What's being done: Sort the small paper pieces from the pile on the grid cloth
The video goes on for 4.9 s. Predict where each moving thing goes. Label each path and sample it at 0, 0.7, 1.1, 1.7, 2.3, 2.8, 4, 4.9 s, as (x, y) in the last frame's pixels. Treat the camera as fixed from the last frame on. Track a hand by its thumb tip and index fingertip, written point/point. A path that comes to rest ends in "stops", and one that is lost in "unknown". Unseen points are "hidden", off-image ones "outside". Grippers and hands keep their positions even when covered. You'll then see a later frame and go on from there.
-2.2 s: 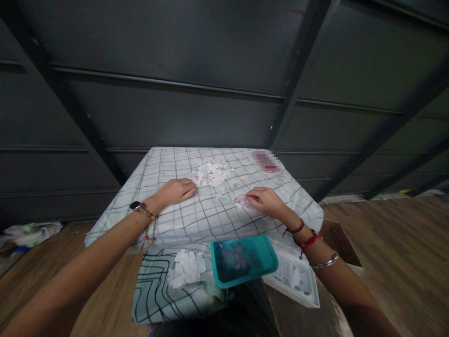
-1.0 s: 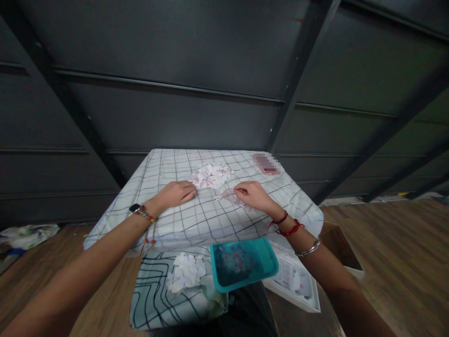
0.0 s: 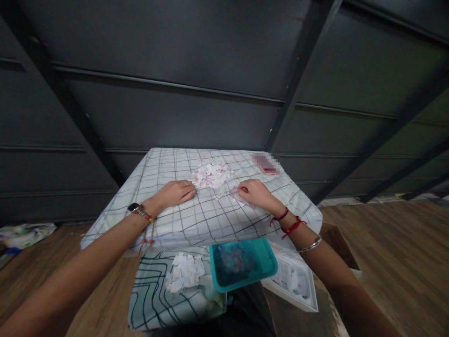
small bunch of white paper scraps: (225, 192) (223, 192) (224, 194) (233, 198) (238, 200) stops
right hand: (240, 190)/(242, 196) (238, 190)/(237, 194) (237, 188)/(236, 193) (240, 186)/(241, 192) (245, 186)/(246, 192) (247, 184)/(247, 189) (241, 187)/(243, 193) (246, 181)/(245, 186)

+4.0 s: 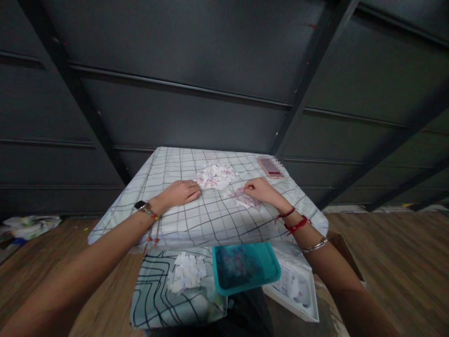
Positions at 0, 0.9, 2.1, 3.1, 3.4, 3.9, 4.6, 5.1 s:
translucent pink plastic scraper: (243, 195) (248, 191) (234, 194) (240, 202) (242, 202) (230, 205) (236, 199) (237, 198)
small bunch of white paper scraps: (242, 201) (242, 201) (242, 201) (236, 206) (235, 207) (228, 208) stops
right hand: (247, 190)/(249, 196) (251, 184)/(250, 189) (240, 189)/(239, 194) (247, 197)/(246, 202) (250, 198)/(250, 203) (237, 200)/(238, 205) (240, 194)/(241, 200) (242, 192)/(243, 197)

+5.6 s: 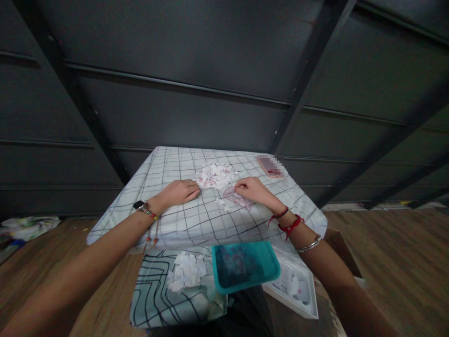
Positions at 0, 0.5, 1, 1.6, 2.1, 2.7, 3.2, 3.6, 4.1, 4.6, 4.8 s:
translucent pink plastic scraper: (233, 195) (220, 195) (231, 200) (235, 195) (222, 198) (235, 191) (250, 196) (234, 194) (215, 194) (216, 203) (227, 201)
small bunch of white paper scraps: (226, 204) (226, 204) (228, 205) (230, 202) (227, 204) (234, 202) (240, 201) (231, 205) (215, 208) (216, 213) (217, 213)
left hand: (199, 192)/(196, 193) (199, 192)/(196, 192) (199, 191)/(196, 193) (199, 191)/(196, 193) (199, 192)/(196, 193) (199, 192)/(196, 193) (199, 191)/(197, 192) (196, 188)/(194, 190) (186, 179)/(186, 184) (182, 176)/(183, 180) (182, 178)/(183, 182)
right hand: (239, 190)/(240, 195) (225, 190)/(225, 193) (239, 197)/(239, 200) (244, 193)/(242, 196) (229, 197)/(230, 200) (243, 188)/(240, 191) (255, 197)/(256, 200) (237, 194)/(239, 198) (221, 191)/(222, 196) (225, 199)/(223, 202) (232, 200)/(233, 204)

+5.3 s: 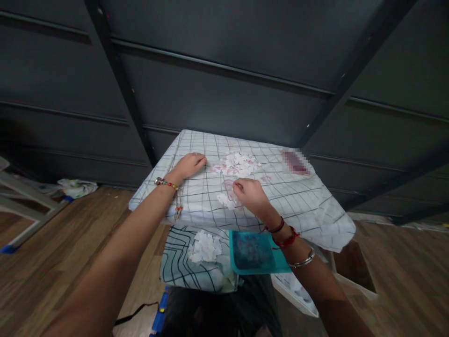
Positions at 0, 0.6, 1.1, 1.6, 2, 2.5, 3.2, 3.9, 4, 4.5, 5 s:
translucent pink plastic scraper: (231, 189) (216, 199) (218, 193) (214, 203) (206, 188) (197, 192) (216, 197) (245, 187) (258, 185) (237, 189) (277, 178)
small bunch of white paper scraps: (226, 200) (214, 205) (210, 206) (206, 206) (200, 206) stops
left hand: (206, 160)/(205, 166) (209, 171)/(210, 166) (210, 173)/(211, 165) (209, 170)/(210, 165) (204, 166)/(206, 163) (200, 164)/(202, 162) stops
right hand: (236, 185)/(235, 190) (223, 197)/(222, 199) (225, 194)/(226, 196) (218, 205)/(220, 210) (213, 187)/(213, 192) (204, 189)/(203, 193) (224, 195)/(223, 199) (253, 183)/(250, 189) (264, 181)/(262, 186) (246, 186)/(243, 192) (281, 168)/(278, 171)

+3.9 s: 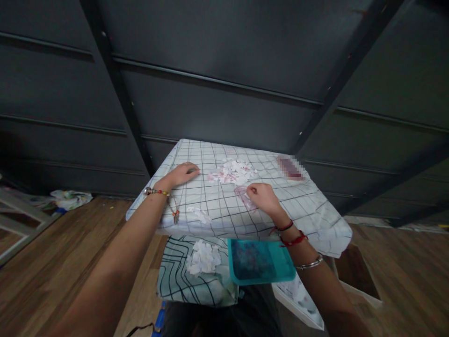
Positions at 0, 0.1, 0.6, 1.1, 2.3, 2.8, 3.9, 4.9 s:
translucent pink plastic scraper: (243, 195) (255, 192) (235, 197) (273, 185) (206, 200) (209, 211) (252, 180) (262, 180)
small bunch of white paper scraps: (199, 215) (199, 215) (199, 215) (199, 215) (199, 215) (207, 221) hidden hidden
left hand: (199, 173)/(200, 171) (199, 173)/(200, 171) (199, 173)/(200, 172) (199, 172)/(200, 171) (199, 173)/(200, 172) (199, 173)/(200, 172) (199, 173)/(201, 172) (245, 220)/(257, 204)
right hand: (250, 190)/(247, 196) (261, 188)/(259, 193) (243, 193)/(241, 200) (277, 175)/(273, 178) (213, 198)/(211, 201) (219, 206)/(218, 209) (261, 180)/(257, 181) (269, 179)/(265, 180)

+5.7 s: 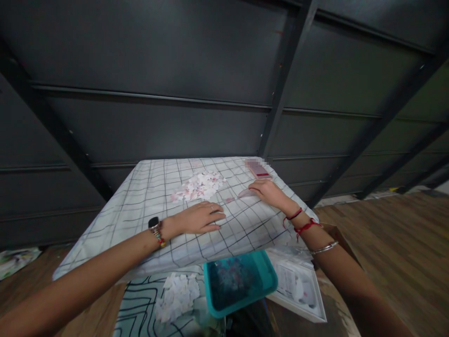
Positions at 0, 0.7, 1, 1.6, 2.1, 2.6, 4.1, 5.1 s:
translucent pink plastic scraper: (246, 193) (241, 193) (243, 189) (239, 191) (245, 188) (253, 198) (190, 228) (214, 200)
left hand: (220, 229)/(227, 219) (219, 228)/(226, 220) (219, 227)/(226, 220) (219, 226)/(226, 220) (219, 226)/(226, 219) (219, 224)/(226, 219) (165, 208)/(168, 195) (166, 210)/(170, 200)
right hand: (251, 190)/(248, 192) (247, 189)/(245, 191) (248, 185)/(246, 186) (246, 188)/(244, 189) (251, 185)/(251, 188) (259, 196)/(256, 196) (193, 226)/(196, 230) (222, 199)/(220, 200)

